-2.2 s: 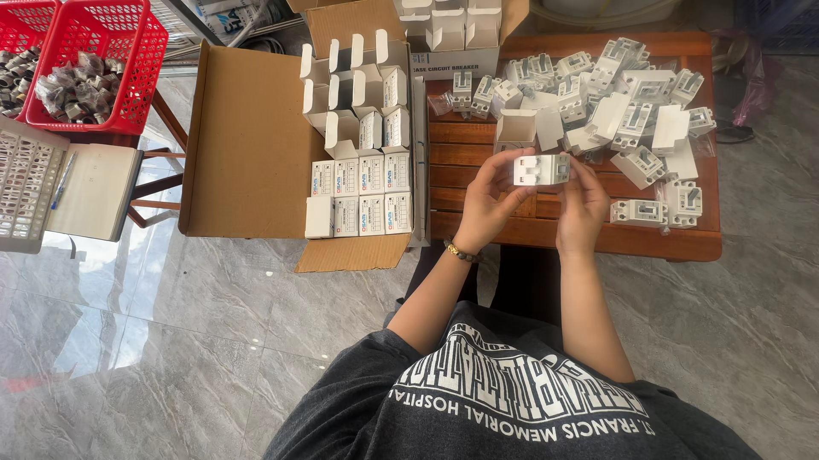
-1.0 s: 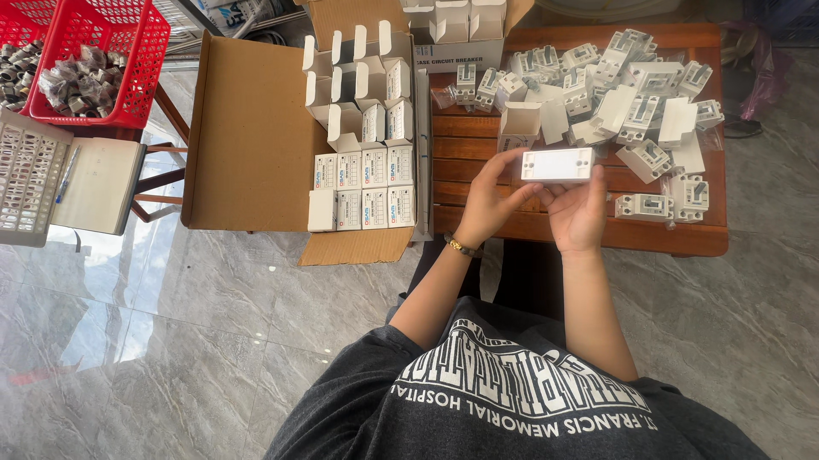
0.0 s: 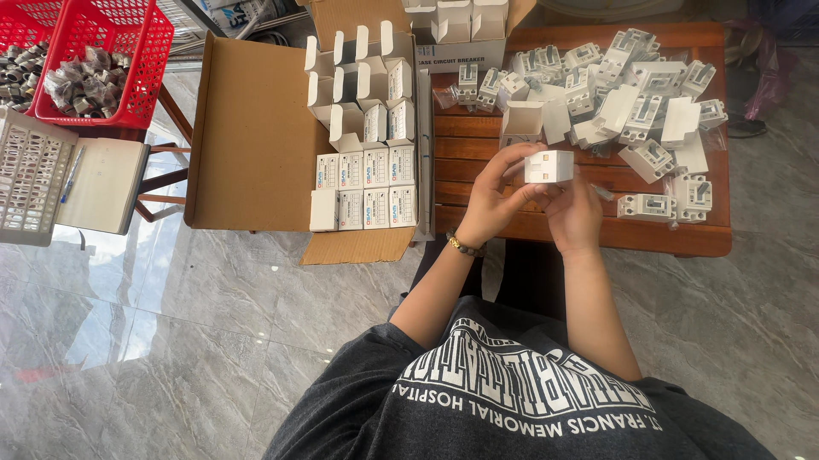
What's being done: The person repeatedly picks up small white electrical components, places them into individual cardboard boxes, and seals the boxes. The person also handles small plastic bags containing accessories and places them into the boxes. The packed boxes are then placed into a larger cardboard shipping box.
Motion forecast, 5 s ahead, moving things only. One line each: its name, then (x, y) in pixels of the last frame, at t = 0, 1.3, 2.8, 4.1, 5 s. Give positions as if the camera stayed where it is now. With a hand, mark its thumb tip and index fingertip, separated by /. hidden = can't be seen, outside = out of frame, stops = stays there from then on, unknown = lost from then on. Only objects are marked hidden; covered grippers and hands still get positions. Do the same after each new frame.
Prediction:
white circuit breaker: (549, 167) (541, 170) (504, 148) (534, 156) (533, 164)
small white cardboard box: (522, 124) (522, 124) (533, 134) (540, 164) (538, 165)
left hand: (546, 184)/(539, 149) (545, 187)/(527, 132) (504, 161)/(483, 137) (538, 168)/(536, 149) (527, 174)/(528, 163)
right hand: (580, 166)/(555, 161) (562, 169)/(555, 163) (534, 147)/(540, 126) (538, 172)/(554, 155) (545, 177)/(557, 157)

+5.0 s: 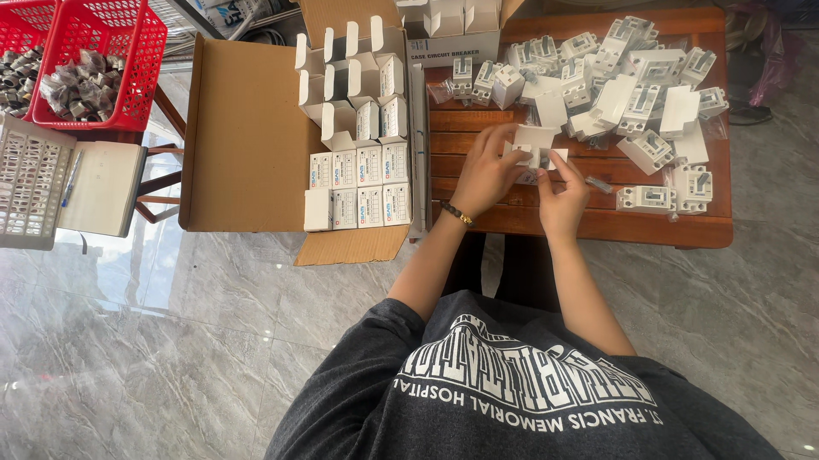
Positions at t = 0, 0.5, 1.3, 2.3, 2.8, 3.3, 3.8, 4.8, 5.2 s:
white circuit breaker: (530, 157) (528, 158) (529, 157) (526, 156) (524, 158) (521, 145) (519, 145) (512, 146) (512, 146)
small white cardboard box: (534, 158) (532, 158) (529, 155) (524, 154) (522, 153) (520, 142) stops
small clear bag of screws: (599, 184) (599, 184) (599, 184) (599, 184) (599, 184) (599, 184) (587, 180) (557, 169) (543, 170)
left hand: (523, 167)/(524, 156) (525, 173)/(526, 147) (520, 170)/(513, 144) (512, 165)/(516, 145) (510, 173)/(513, 150) (504, 163)/(516, 134) (514, 168)/(522, 134) (544, 177)/(548, 168) (531, 175)/(530, 171)
right hand: (542, 170)/(554, 149) (538, 171)/(542, 156) (522, 170)/(547, 142) (516, 175)/(538, 143) (520, 177)/(531, 164) (524, 159)/(532, 148) (579, 177)/(581, 153) (553, 167)/(560, 165) (540, 173)/(551, 180)

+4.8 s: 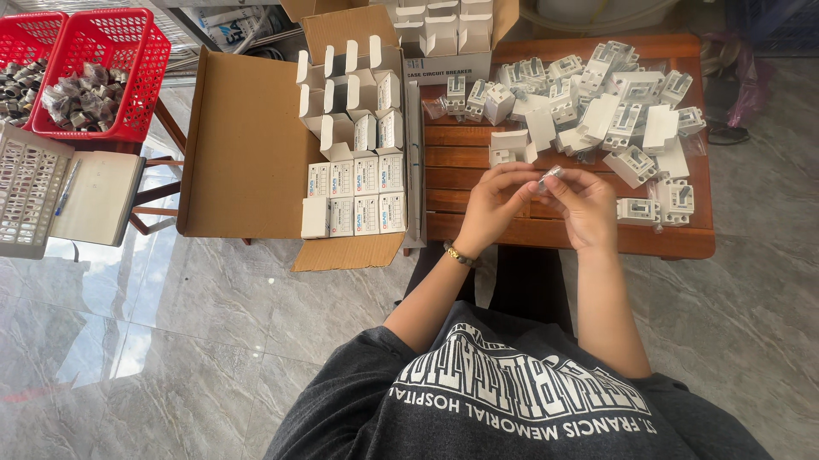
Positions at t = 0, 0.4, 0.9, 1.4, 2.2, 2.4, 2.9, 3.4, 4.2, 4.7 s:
small clear bag of screws: (549, 178) (536, 179) (533, 182) (532, 173) (530, 181) (522, 164) hidden hidden hidden hidden
left hand: (537, 185)/(540, 176) (524, 183)/(523, 180) (519, 175)/(520, 181) (522, 174)/(522, 172) (523, 179)/(524, 177) (515, 166)/(511, 156) (518, 153)/(521, 151) (519, 153)/(514, 148) (499, 149)/(489, 131) (501, 158)/(504, 138)
right hand: (545, 176)/(551, 175) (533, 182)/(544, 189) (534, 180)/(537, 178) (529, 181)/(541, 164) (539, 179)/(544, 171) (544, 169)/(549, 163) (536, 159)/(536, 149) (540, 159)/(538, 150) (529, 152)/(534, 141) (528, 152)/(526, 136)

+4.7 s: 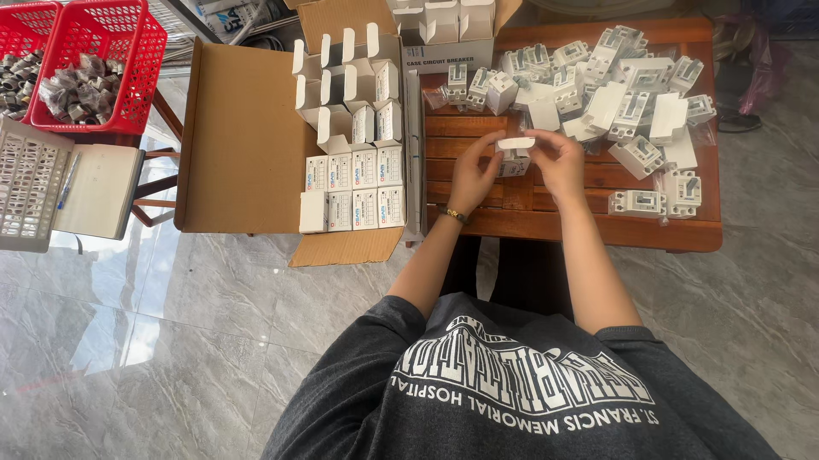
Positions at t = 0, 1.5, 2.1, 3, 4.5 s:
small white cardboard box: (514, 156) (511, 177) (262, 139) (292, 114) (315, 143)
small white cardboard box: (334, 129) (334, 129) (334, 129) (334, 129) (405, 180)
left hand: (501, 151)/(504, 131) (508, 188)/(508, 178) (272, 165)/(179, 129) (304, 127)/(283, 81) (340, 173)/(344, 162)
right hand: (529, 145)/(527, 129) (536, 179)/(520, 176) (491, 187)/(487, 177) (487, 220)/(490, 197) (499, 205)/(500, 190)

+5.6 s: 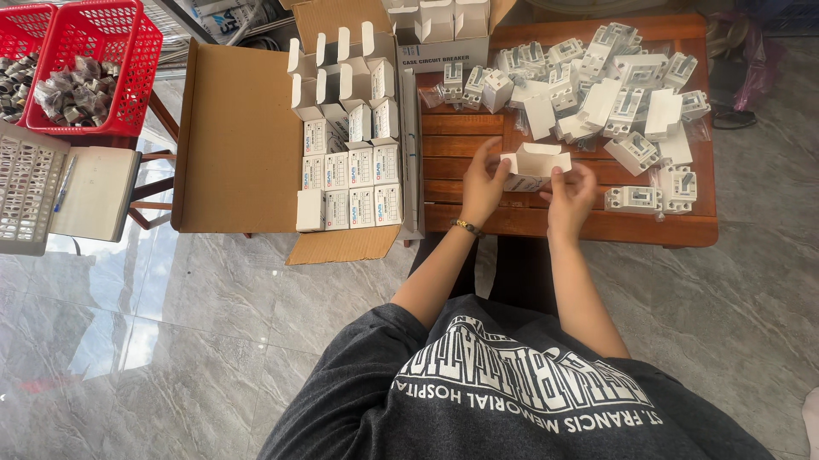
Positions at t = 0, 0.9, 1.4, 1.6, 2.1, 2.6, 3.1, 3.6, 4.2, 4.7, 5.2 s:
small white cardboard box: (535, 169) (512, 146) (504, 123) stops
white circuit breaker: (632, 198) (632, 198) (632, 198) (632, 198) (632, 198) (636, 199) (570, 196) (544, 190) (542, 182) (539, 192) (537, 189)
left hand: (504, 161)/(498, 139) (506, 173)/(487, 137) (496, 156)/(480, 108) (498, 160)/(480, 108) (488, 197)/(469, 149) (492, 211)/(483, 176) (524, 194)/(533, 170) (515, 190)/(529, 169) (527, 208)/(523, 189) (549, 221)/(551, 168) (540, 179)/(547, 166)
right hand: (557, 168)/(570, 163) (523, 167)/(538, 140) (509, 161)/(527, 119) (513, 167)/(536, 118) (592, 206)/(597, 178) (640, 211)/(648, 187) (575, 216)/(579, 187) (519, 199)/(589, 147) (526, 196)/(570, 146) (518, 217)/(558, 148) (515, 210)/(553, 144)

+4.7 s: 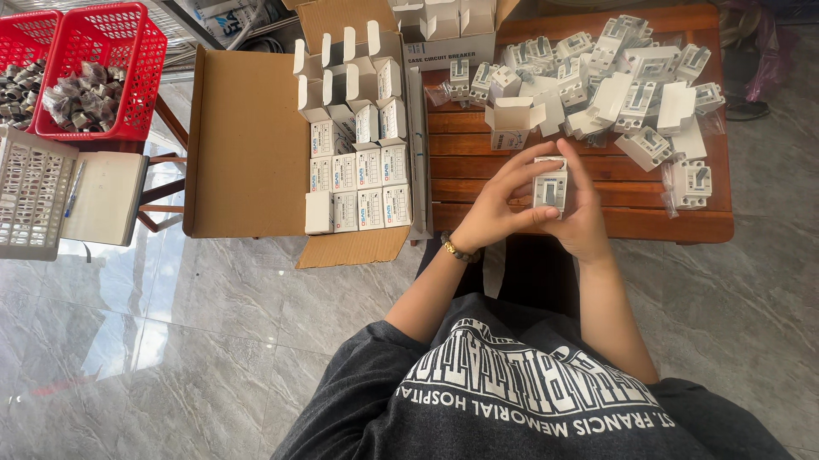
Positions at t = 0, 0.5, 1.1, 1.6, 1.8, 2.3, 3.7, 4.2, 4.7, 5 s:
left hand: (559, 216)/(561, 162) (550, 173)/(557, 160) (538, 159)/(548, 162) (568, 195)/(560, 144) (559, 180)/(557, 154) (532, 158)/(545, 163) (528, 193)/(525, 157) (539, 200)/(532, 161) (541, 203)/(530, 166) (539, 202)/(526, 166)
right hand: (527, 212)/(567, 142) (524, 205)/(562, 138) (571, 169)/(557, 142) (579, 166)/(561, 141) (572, 169)/(557, 142) (572, 170)/(557, 146) (579, 190)/(578, 153) (597, 172)/(580, 161) (600, 167)/(586, 153) (610, 169)/(580, 163)

